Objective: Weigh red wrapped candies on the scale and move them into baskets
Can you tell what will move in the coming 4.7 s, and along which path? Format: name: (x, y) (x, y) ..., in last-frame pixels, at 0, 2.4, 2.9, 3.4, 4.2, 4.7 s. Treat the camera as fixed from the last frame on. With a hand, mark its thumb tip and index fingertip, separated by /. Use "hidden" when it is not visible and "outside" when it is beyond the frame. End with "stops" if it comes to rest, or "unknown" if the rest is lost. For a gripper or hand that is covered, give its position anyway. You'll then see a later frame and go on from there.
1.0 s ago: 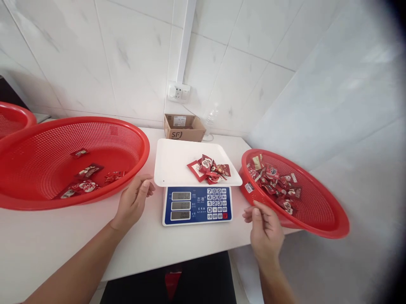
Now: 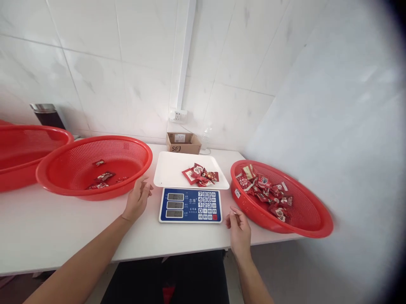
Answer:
large red plastic basket: (95, 166) hidden (60, 188) (74, 159) stops
red plastic basket with white label: (27, 152) (27, 152) (27, 152) (27, 152) (123, 152) (121, 153)

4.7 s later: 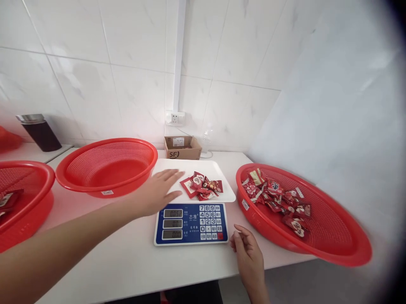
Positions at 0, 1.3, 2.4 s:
handful of red wrapped candies: (199, 181) (130, 164) hidden
left hand: (181, 190)/(183, 172) (142, 155)/(138, 152) (152, 156)/(147, 149)

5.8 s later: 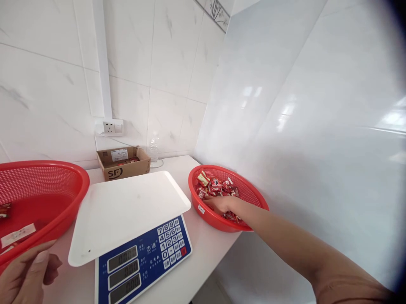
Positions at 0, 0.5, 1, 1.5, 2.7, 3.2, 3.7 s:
bunch of small red candies: hidden (209, 197) (175, 191) (158, 205) (152, 203) stops
red and yellow candy packet: (203, 179) (203, 179) hidden hidden hidden (201, 183) (195, 175)
tiny orange-red wrapped candy: hidden hidden hidden (163, 188) (168, 197) stops
right hand: (215, 219)/(198, 206) (210, 201)/(207, 199) (173, 188)/(169, 180) (155, 196)/(154, 194) (171, 188)/(165, 176) (196, 193)/(198, 183) (194, 177)/(193, 172)

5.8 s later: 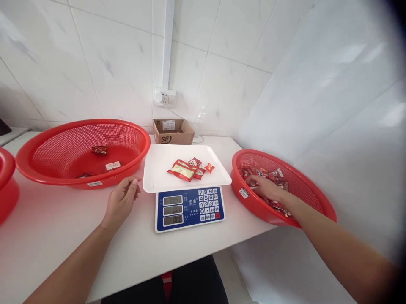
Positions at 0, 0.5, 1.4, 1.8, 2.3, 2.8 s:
dark red candy with white lettering: hidden (238, 161) (216, 160) (215, 158) (216, 171) (211, 167)
right hand: (251, 187)/(249, 183) (241, 166)/(245, 160) (211, 165)/(212, 162) (213, 162)/(213, 159) (217, 170)/(218, 172) (208, 161)/(214, 169)

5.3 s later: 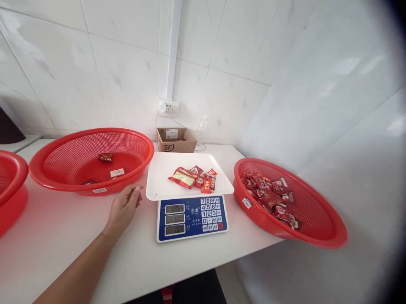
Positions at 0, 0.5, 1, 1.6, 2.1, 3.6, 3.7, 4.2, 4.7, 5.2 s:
dark red candy with white lettering: (211, 182) (211, 182) (211, 182) (216, 173) (228, 164) (210, 175) stops
tiny orange-red wrapped candy: (212, 172) (212, 172) (212, 172) (212, 172) (212, 172) (230, 165) (225, 172) (220, 176) (237, 174) hidden
left hand: (140, 187)/(143, 189) (141, 187)/(144, 188) (141, 187)/(143, 190) (141, 187)/(143, 190) (142, 188)/(143, 190) (142, 188)/(145, 190) (142, 188)/(144, 191) (141, 188)/(145, 190) (140, 188)/(143, 191) (128, 186)/(132, 184)

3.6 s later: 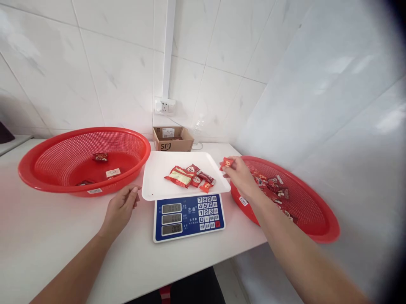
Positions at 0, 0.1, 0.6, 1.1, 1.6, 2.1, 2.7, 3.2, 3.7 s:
bunch of small red candies: (193, 175) (193, 175) (193, 175) (193, 175) (193, 175) (196, 171) (198, 166) (129, 140) hidden
red and yellow candy packet: (180, 177) (180, 177) (180, 177) (180, 177) (180, 177) (190, 177) hidden hidden hidden
tiny orange-red wrapped candy: (227, 163) (222, 171) (217, 174) (234, 172) hidden hidden hidden hidden hidden
left hand: (138, 187)/(141, 190) (138, 188)/(141, 190) (137, 188)/(141, 190) (136, 188)/(140, 191) (123, 187)/(128, 184) (207, 184)/(201, 167) (204, 177)/(203, 160) (134, 144)/(135, 138) (147, 151)/(142, 143)
right hand: (224, 166)/(225, 159) (222, 165)/(225, 161) (209, 177)/(210, 176) (225, 172)/(225, 170) (255, 203)/(253, 196) (251, 193)/(248, 190) (254, 197)/(248, 193) stops

